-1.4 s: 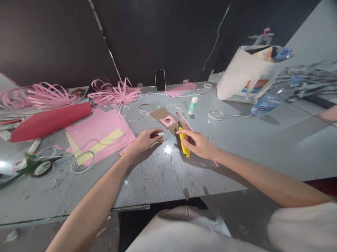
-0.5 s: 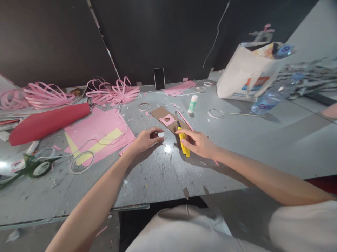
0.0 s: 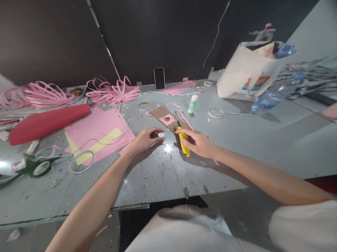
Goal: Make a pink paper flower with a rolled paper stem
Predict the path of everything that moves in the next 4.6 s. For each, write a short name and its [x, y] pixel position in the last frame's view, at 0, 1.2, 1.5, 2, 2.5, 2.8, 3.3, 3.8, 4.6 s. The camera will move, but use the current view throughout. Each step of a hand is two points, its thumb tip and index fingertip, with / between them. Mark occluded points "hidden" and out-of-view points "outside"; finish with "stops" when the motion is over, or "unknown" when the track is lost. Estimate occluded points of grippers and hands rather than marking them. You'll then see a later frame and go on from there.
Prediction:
yellow utility knife: [183, 139] [180, 139] [181, 138] [202, 123] [194, 132] [194, 132] [190, 132] [189, 130] [190, 127]
right hand: [181, 140]/[175, 135] [183, 141]/[175, 134] [181, 143]/[176, 135] [202, 119]/[193, 126] [186, 133]/[180, 135] [186, 132]/[180, 135] [182, 132]/[177, 135] [181, 129]/[177, 134] [183, 126]/[180, 131]

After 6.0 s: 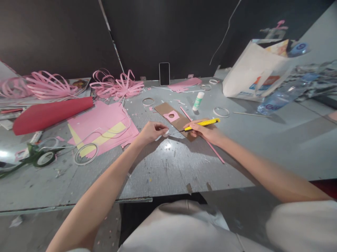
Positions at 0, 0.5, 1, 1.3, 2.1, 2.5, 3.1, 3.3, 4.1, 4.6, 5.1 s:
yellow utility knife: [198, 125] [198, 125] [198, 126] [200, 125] [199, 126] [203, 124] [202, 147] [194, 149] [195, 146] [203, 144] [204, 142]
right hand: [190, 125]/[185, 128] [191, 124]/[186, 128] [189, 127]/[185, 130] [190, 127]/[186, 129] [191, 126]/[186, 130] [195, 121]/[188, 126] [186, 146]/[182, 144] [184, 148]/[176, 146] [188, 146]/[178, 147] [192, 143]/[185, 142] [191, 141]/[185, 140]

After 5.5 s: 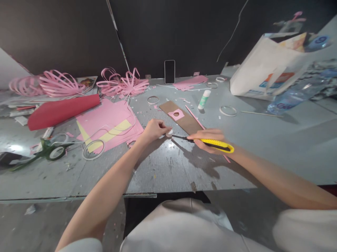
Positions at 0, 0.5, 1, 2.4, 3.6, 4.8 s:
yellow utility knife: [207, 143] [203, 149] [202, 149] [200, 150] hidden [202, 126]
left hand: [171, 128]/[164, 133] [172, 128]/[175, 129] [174, 129]/[172, 133] stops
right hand: [195, 140]/[189, 140] [192, 146]/[183, 145] stops

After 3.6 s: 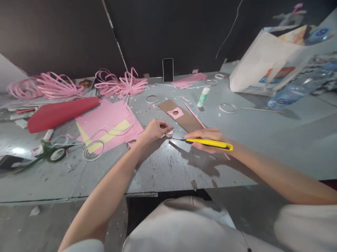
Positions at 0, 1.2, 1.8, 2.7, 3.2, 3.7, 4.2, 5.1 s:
yellow utility knife: hidden [201, 124] [207, 120] [209, 118] [210, 118] [209, 119] stops
left hand: [173, 128]/[169, 133] [173, 129]/[170, 134] [173, 129]/[170, 134] [170, 133]/[170, 127] [169, 134]/[170, 128] [169, 135]/[172, 130] [163, 123]/[167, 121] [170, 130]/[169, 130]

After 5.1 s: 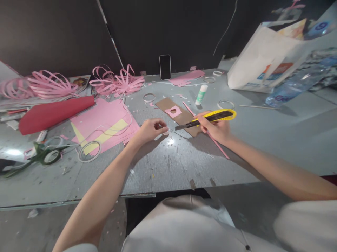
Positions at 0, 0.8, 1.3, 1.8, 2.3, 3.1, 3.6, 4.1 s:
yellow utility knife: [209, 119] [207, 119] [208, 121] [209, 121] [211, 123] [182, 135] stops
left hand: [168, 129]/[166, 129] [166, 129]/[168, 130] [161, 125]/[167, 121] [169, 129]/[165, 131] [167, 128]/[167, 130] [168, 128]/[169, 131] [168, 128]/[170, 131] [167, 129]/[172, 129]
right hand: [199, 117]/[195, 121] [198, 118]/[194, 121] [198, 119]/[194, 121] [198, 120]/[194, 121] [199, 121]/[197, 122] [181, 131]/[170, 132] stops

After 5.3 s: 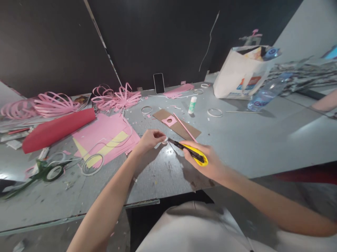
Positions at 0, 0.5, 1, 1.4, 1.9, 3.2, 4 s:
yellow utility knife: [190, 150] [185, 157] [183, 162] [183, 167] [202, 139] [191, 123] [191, 123]
right hand: [184, 151]/[180, 146] [180, 157]/[175, 150] [179, 160]/[176, 154] [179, 164]/[175, 159] [193, 142]/[190, 138] [188, 123]/[195, 117] [187, 128]/[191, 120]

